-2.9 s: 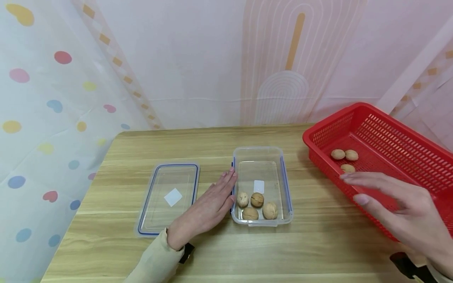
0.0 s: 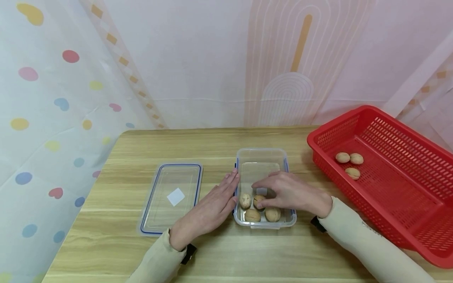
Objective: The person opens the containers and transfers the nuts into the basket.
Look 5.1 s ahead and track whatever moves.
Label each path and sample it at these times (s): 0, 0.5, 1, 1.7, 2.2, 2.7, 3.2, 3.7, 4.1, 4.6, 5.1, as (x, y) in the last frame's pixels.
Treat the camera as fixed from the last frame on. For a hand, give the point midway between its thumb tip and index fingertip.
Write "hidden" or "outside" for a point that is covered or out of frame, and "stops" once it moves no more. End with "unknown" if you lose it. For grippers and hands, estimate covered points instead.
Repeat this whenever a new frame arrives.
brown walnut with dark crack: (259, 201) (259, 202) (259, 200) (263, 199) (273, 200) (293, 197) (317, 192) (349, 191) (381, 192) (405, 183) (402, 165)
right hand: (244, 196) (246, 201) (246, 199) (251, 198) (261, 201) (280, 196) (307, 194) (338, 194) (368, 190) (393, 176) (391, 159)

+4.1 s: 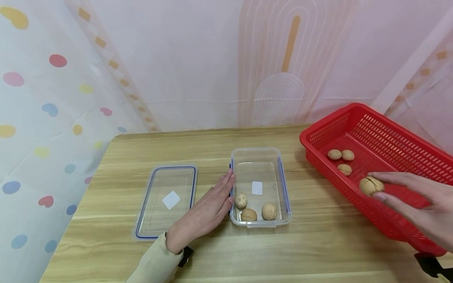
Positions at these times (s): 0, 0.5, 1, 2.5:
brown walnut with dark crack: (372, 186) (393, 177) (391, 160) (363, 158)
right hand: (360, 185) (383, 170) (380, 154) (351, 156)

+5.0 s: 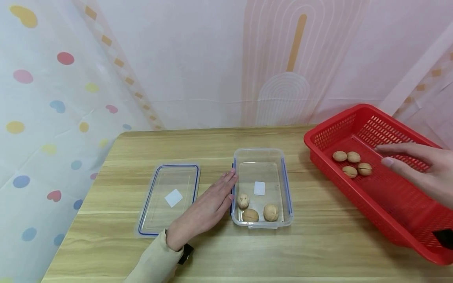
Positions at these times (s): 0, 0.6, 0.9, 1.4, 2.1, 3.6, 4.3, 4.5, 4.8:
right hand: (367, 153) (351, 169) (331, 178) (302, 185) (254, 188) (230, 197) (231, 196) (233, 195) (236, 194)

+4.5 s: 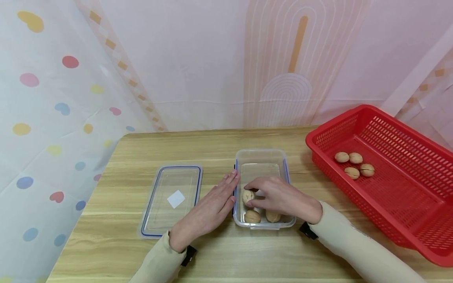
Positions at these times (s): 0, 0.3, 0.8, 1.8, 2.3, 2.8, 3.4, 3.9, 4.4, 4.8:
pale cream walnut: (248, 197) (251, 196) (260, 194) (289, 186) (316, 185) (341, 186) (382, 177) (389, 165) (385, 156) (387, 150)
right hand: (235, 196) (238, 195) (247, 192) (278, 186) (303, 186) (331, 187) (371, 177) (378, 165) (373, 155) (373, 149)

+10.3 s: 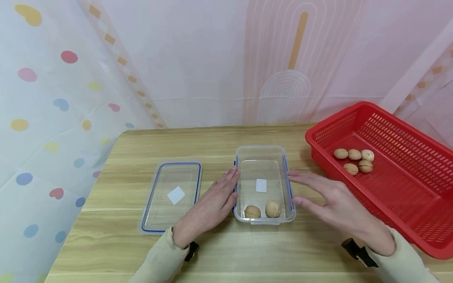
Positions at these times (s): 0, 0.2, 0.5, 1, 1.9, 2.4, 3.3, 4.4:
oval tan walnut: (253, 211) (253, 211) (253, 211) (253, 211) (253, 211) (251, 212) (258, 204) (278, 198)
right hand: (279, 189) (265, 193) (253, 194) (242, 194) (240, 209) (240, 213) (245, 204) (269, 198)

